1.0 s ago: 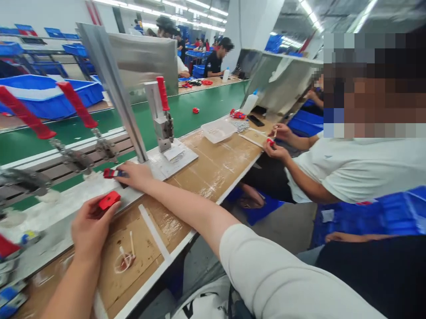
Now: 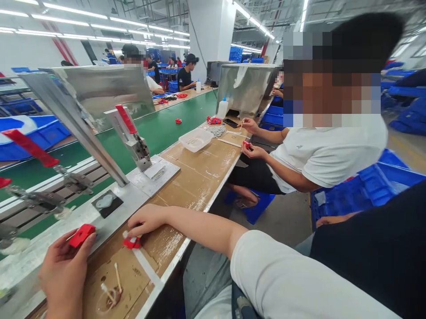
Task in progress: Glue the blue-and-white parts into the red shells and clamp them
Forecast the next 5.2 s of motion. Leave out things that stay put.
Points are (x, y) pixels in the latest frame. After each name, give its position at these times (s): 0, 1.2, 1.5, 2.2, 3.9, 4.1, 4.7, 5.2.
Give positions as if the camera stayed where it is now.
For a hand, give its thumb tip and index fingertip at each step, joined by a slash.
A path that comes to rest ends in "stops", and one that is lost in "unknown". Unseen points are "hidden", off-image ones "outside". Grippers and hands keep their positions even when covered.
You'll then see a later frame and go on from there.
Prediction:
red shell with blue-and-white insert: (132, 240) (158, 144) stops
red-handled toggle clamp: (55, 166) (64, 199) (67, 200) (93, 191) (97, 197) stops
small blue-and-white part: hidden hidden hidden hidden hidden outside outside (82, 281)
right hand: (128, 237)/(144, 231) (60, 213)/(97, 205) (79, 220)/(104, 214) (101, 223)/(113, 219) (172, 165)/(171, 159) (176, 194)/(173, 191) (156, 217)/(154, 220) (104, 295)/(129, 269)

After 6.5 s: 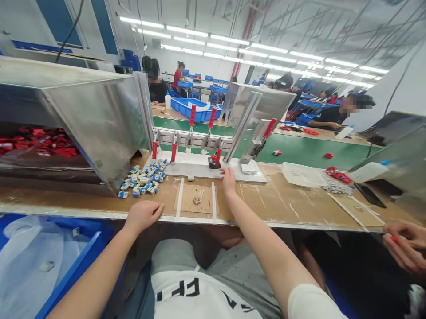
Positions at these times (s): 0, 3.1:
left hand: (162, 205)/(154, 215) (193, 168)/(193, 175)

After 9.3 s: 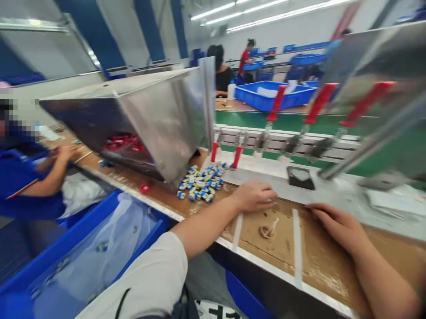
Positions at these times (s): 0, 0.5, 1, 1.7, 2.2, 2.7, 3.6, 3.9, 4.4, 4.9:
red plastic shell: (144, 188) (143, 190) (209, 202) (258, 187) (267, 199) (266, 194) (265, 200) stops
cotton swab: hidden (262, 234) (265, 230) (269, 225) (269, 225) (269, 222) (278, 201) (277, 199) (276, 198) (276, 202)
left hand: (275, 203)/(273, 198) (159, 187)/(155, 191) (216, 204)/(214, 192) (272, 193)/(268, 195) (273, 208)/(270, 204) (272, 204)/(273, 196) (265, 209)/(270, 204) (265, 209)/(270, 205) (265, 209)/(271, 205) (264, 209)/(268, 206)

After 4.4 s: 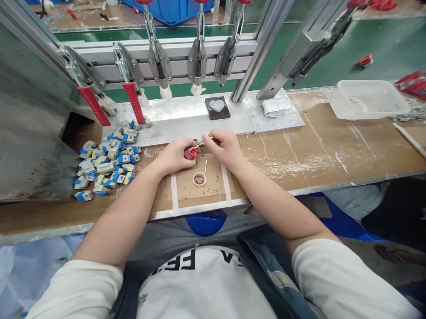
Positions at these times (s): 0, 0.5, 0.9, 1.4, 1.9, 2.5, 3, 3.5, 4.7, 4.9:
small blue-and-white part: (199, 145) (199, 145) (199, 145) (199, 145) (204, 145) (201, 146) (206, 145) (210, 163) (222, 140) (224, 139)
red plastic shell: (191, 152) (191, 154) (191, 153) (178, 137) (176, 132) (173, 131) (174, 130) (179, 133) (193, 146) (192, 146)
cotton swab: (199, 144) (199, 149) (200, 149) (201, 178) (200, 176) (200, 176) (200, 176) (201, 175) (203, 144) (204, 143)
left hand: (193, 161)/(198, 153) (193, 161)/(195, 155) (193, 161)/(196, 155) (188, 142)/(188, 131) (189, 135)/(182, 117) (188, 134)/(180, 120) (187, 134)/(181, 116) (191, 139)/(186, 123) (194, 153)/(201, 138) (195, 152)/(200, 137)
right hand: (201, 136)/(213, 147) (198, 141)/(212, 151) (199, 141)/(213, 151) (195, 174)/(214, 175) (198, 151)/(199, 145) (200, 143)/(198, 137) (199, 149)/(198, 144) (194, 169)/(212, 169) (204, 132)/(219, 147) (205, 130)/(220, 146)

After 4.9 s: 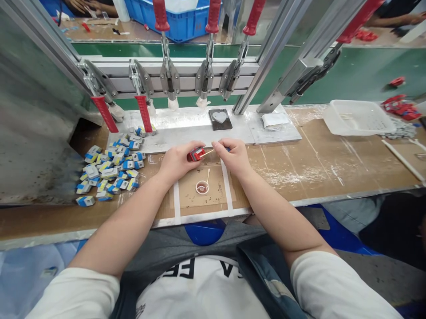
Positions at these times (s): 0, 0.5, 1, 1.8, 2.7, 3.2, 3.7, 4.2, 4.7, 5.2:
small blue-and-white part: (228, 149) (215, 175) (218, 137) (207, 158) stops
red plastic shell: (196, 154) (192, 149) (191, 145) (186, 139) (191, 141) (192, 141) (193, 140) (195, 147) stops
cotton swab: (208, 152) (203, 184) stops
left hand: (199, 160)/(204, 146) (201, 155)/(199, 143) (203, 153)/(195, 142) (200, 145)/(191, 135) (199, 151)/(193, 138) (202, 149)/(194, 136) (204, 148)/(195, 135) (206, 157)/(202, 136) (205, 155)/(202, 136) (207, 157)/(206, 139)
right hand: (211, 141)/(223, 156) (199, 179)/(218, 178) (214, 142)/(209, 128) (221, 137)/(218, 134) (217, 145)/(216, 147) (276, 137)/(270, 143) (280, 142)/(274, 147) (239, 137)/(233, 139) (211, 136)/(208, 133) (203, 142)/(202, 133)

